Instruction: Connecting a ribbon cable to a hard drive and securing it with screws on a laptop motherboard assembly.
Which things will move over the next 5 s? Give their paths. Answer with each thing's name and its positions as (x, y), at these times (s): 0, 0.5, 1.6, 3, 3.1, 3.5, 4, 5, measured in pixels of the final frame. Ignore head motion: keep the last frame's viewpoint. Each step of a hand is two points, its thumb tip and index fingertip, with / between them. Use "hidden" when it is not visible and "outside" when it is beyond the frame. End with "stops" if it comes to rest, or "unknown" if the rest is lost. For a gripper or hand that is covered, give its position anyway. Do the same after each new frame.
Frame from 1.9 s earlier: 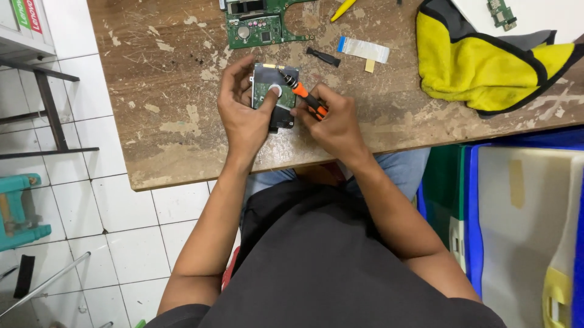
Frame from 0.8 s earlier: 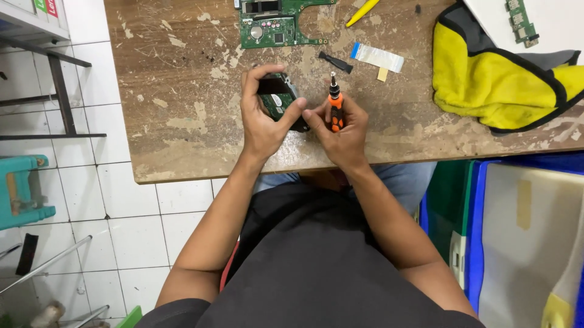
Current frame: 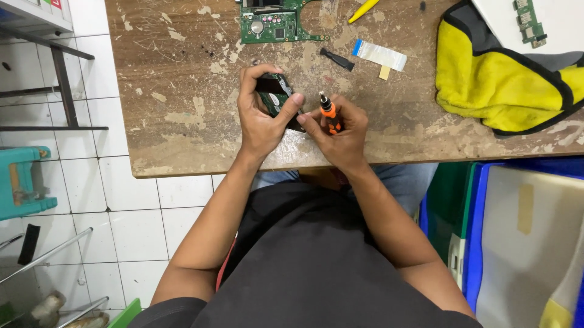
laptop hard drive with metal bracket: (276, 100) (278, 100) (286, 102) (290, 95) (291, 96) (289, 99) (292, 102) (288, 95)
orange and black screwdriver: (329, 115) (333, 108) (343, 93) (352, 104) (347, 106) (344, 109) (348, 119) (336, 115)
left hand: (302, 93)/(280, 71) (301, 91)/(280, 72) (312, 96)/(292, 78) (309, 107)/(306, 80) (308, 108)/(307, 83) (307, 112)/(308, 86) (311, 119)/(313, 92) (306, 110)/(313, 86)
right hand: (299, 115)/(322, 127) (301, 113)/(325, 122) (346, 95)/(341, 88) (344, 109)/(356, 106) (347, 102)/(362, 128) (342, 108)/(339, 117) (348, 110)/(353, 139) (340, 119)/(323, 97)

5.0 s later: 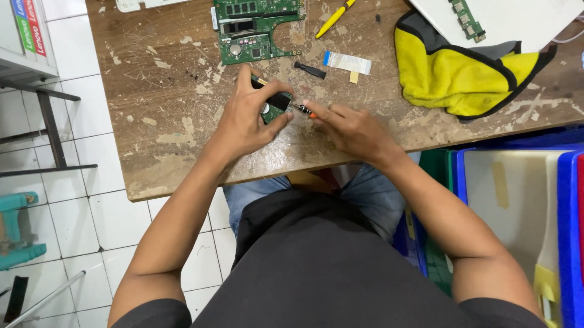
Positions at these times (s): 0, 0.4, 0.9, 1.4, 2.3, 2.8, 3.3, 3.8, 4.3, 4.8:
laptop hard drive with metal bracket: (270, 103) (270, 97) (253, 92) (256, 91) (254, 92) (254, 93) (251, 90) (252, 94) (254, 98) (255, 98)
orange and black screwdriver: (316, 116) (318, 112) (329, 82) (321, 70) (322, 85) (317, 87) (314, 100) (313, 106) stops
small black plastic piece: (310, 70) (310, 70) (310, 70) (307, 68) (334, 66) stops
left hand: (289, 114)/(292, 92) (292, 114)/(289, 90) (269, 104)/(263, 71) (273, 104)/(263, 70) (271, 94)/(259, 71) (268, 90)/(268, 88) (278, 97)/(281, 87) (280, 100)/(281, 97) (283, 105)/(280, 102) (283, 106)/(278, 102)
right hand: (320, 120)/(302, 101) (317, 114)/(305, 102) (324, 88)/(324, 73) (317, 76)/(320, 66) (317, 87)/(320, 79) (314, 88)/(316, 83) (308, 104)/(310, 96) (306, 107)/(308, 100) stops

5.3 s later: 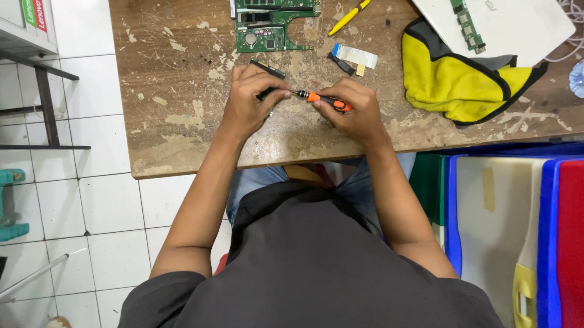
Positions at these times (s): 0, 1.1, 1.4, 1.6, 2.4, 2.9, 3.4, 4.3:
left hand: (291, 94)/(286, 90) (291, 96)/(288, 94) (290, 97)/(288, 95) (291, 98)/(287, 96) (292, 100)/(288, 92) (293, 100)/(288, 92) (294, 103)/(289, 89) (272, 107)/(242, 55)

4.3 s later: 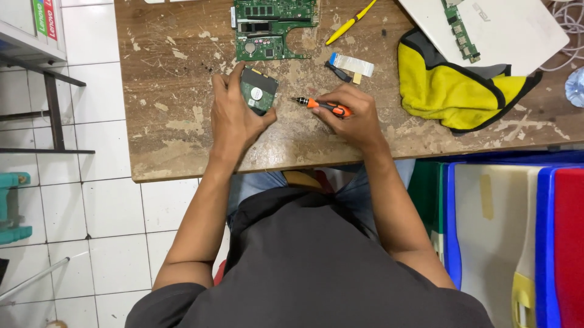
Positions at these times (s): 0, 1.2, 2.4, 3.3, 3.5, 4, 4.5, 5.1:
laptop hard drive with metal bracket: (257, 91) (253, 82) (254, 80) (261, 80) (262, 79) (264, 81) stops
orange and black screwdriver: (321, 105) (331, 108) (308, 127) stops
left hand: (269, 115)/(241, 65) (268, 99)/(231, 67) (269, 89)/(259, 84) (276, 92)/(259, 78) (276, 94)/(259, 79) (278, 96)/(261, 82) (276, 97)/(260, 82) (285, 103)/(264, 79)
right hand: (312, 108)/(315, 99) (323, 110)/(328, 101) (305, 129)/(303, 120) (306, 127)/(304, 118) (307, 127)/(305, 118) (307, 128)/(305, 120) (308, 129)/(308, 121) (307, 130)/(311, 123)

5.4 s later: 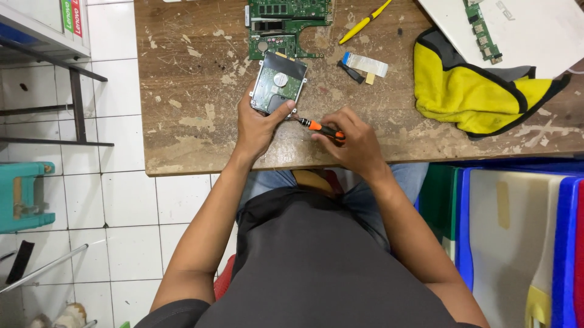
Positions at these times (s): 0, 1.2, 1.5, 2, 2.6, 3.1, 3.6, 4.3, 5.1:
laptop hard drive with metal bracket: (279, 85) (278, 85) (279, 85) (279, 84) (279, 81) (282, 81) (281, 80) (274, 73) (275, 75)
orange and black screwdriver: (321, 128) (322, 130) (321, 130) (322, 127) (323, 126) (325, 125) (324, 124) (315, 119) (312, 122)
left hand: (296, 107)/(276, 83) (290, 100)/(275, 82) (284, 99)/(273, 81) (279, 96)/(271, 76) (285, 98)/(274, 77) (285, 97)/(276, 82) (283, 96)/(274, 81) (283, 92)/(270, 67) (282, 91)/(272, 81)
right hand: (315, 134)/(323, 122) (315, 133)/(325, 126) (320, 127)/(323, 129) (320, 132)/(328, 127) (320, 131)/(323, 124) (319, 130)/(321, 122) (315, 132)/(317, 114) (314, 121)/(302, 111) (311, 125)/(303, 112)

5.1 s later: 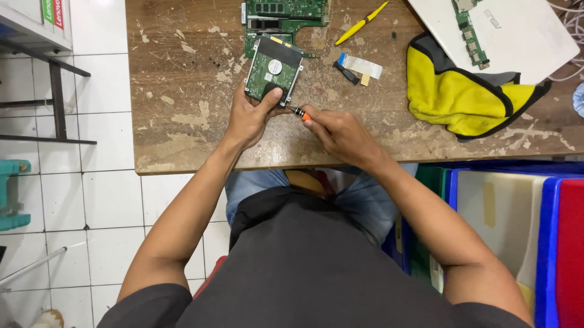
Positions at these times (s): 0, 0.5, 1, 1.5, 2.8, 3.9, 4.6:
laptop hard drive with metal bracket: (273, 71) (277, 73) (271, 75) (273, 73) (267, 86) stops
orange and black screwdriver: (309, 120) (312, 123) (307, 120) (307, 124) (321, 117) stops
left hand: (280, 88)/(270, 78) (281, 90)/(271, 81) (283, 89)/(270, 88) (283, 90)/(273, 86) (279, 91)/(271, 77) (282, 95)/(264, 52) (279, 94)/(263, 51)
right hand: (308, 123)/(300, 110) (308, 127)/(300, 112) (309, 123)/(292, 107) (305, 124)/(291, 110) (317, 118)/(312, 102) (315, 116)/(314, 96) (313, 116)/(312, 94)

